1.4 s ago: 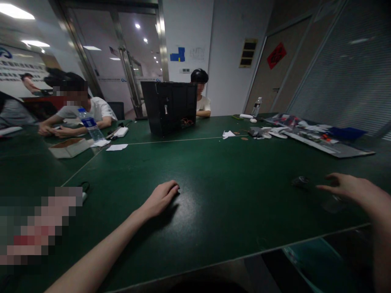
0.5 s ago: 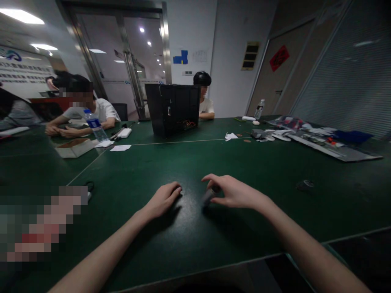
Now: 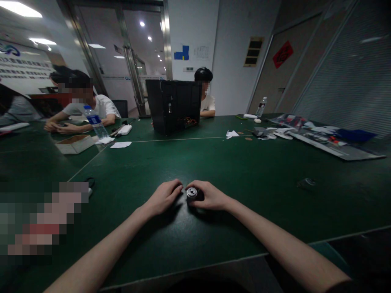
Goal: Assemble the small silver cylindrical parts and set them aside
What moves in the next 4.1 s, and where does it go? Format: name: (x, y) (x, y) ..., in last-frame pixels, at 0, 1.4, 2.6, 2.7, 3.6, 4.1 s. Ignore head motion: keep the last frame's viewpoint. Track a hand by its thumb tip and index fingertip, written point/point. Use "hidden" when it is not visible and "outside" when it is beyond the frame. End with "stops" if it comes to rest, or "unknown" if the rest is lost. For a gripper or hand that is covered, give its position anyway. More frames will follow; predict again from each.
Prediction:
silver metal cylinder: (192, 195) (188, 196) (183, 196) stops
left hand: (183, 187)/(184, 192) (188, 203)/(184, 198) (185, 203)/(181, 197) (185, 203)/(181, 198) (185, 206)/(182, 197) (183, 204)/(181, 199)

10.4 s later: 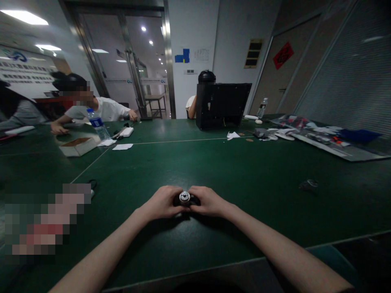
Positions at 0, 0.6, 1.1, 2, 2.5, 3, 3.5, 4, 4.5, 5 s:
silver metal cylinder: (185, 199) (185, 199) (185, 198) (186, 194) (187, 195) stops
left hand: (189, 210)/(182, 202) (189, 209)/(182, 202) (188, 209)/(182, 202) (187, 198)/(187, 199) (190, 194)/(188, 202) (189, 190)/(190, 196) (188, 191)/(191, 193) (187, 188)/(190, 193) (190, 193)/(190, 195) (189, 194)/(189, 192)
right hand: (190, 209)/(190, 202) (190, 208)/(190, 202) (189, 209)/(190, 202) (187, 207)/(186, 199) (188, 210)/(184, 182) stops

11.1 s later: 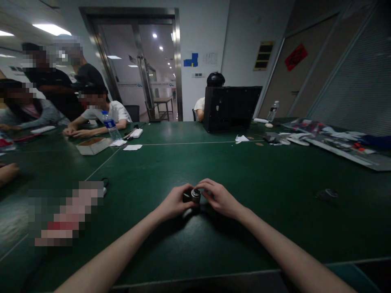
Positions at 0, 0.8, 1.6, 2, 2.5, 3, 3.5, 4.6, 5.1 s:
silver metal cylinder: (195, 197) (195, 197) (194, 197) (194, 197) (196, 199) (195, 199) (195, 199) (283, 194) (372, 222)
tiny silver metal piece: hidden hidden hidden hidden hidden (202, 193) hidden (203, 201) (203, 201)
right hand: (204, 194)/(195, 190) (204, 196)/(194, 191) (204, 195)/(193, 191) (203, 196)/(193, 191) (197, 194)/(195, 195) (205, 194)/(201, 195) (206, 203)/(198, 201) (278, 195)/(282, 189) (360, 220)/(382, 214)

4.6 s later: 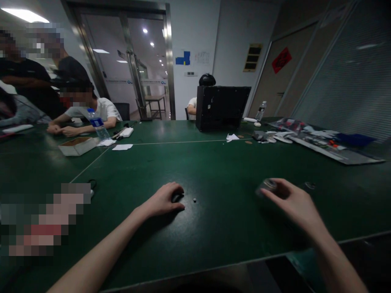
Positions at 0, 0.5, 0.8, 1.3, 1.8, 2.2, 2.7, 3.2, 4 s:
silver metal cylinder: (266, 189) (342, 210) stops
tiny silver metal piece: (195, 199) (195, 199) (195, 199) (193, 198) (187, 197) stops
right hand: (264, 190)/(267, 184) (333, 209)/(350, 203) (286, 190)/(294, 178) (197, 203)/(192, 198) (187, 198)/(187, 198) (189, 194)/(188, 195) (190, 196)/(186, 193) (190, 201)/(188, 196) (190, 196)/(188, 195)

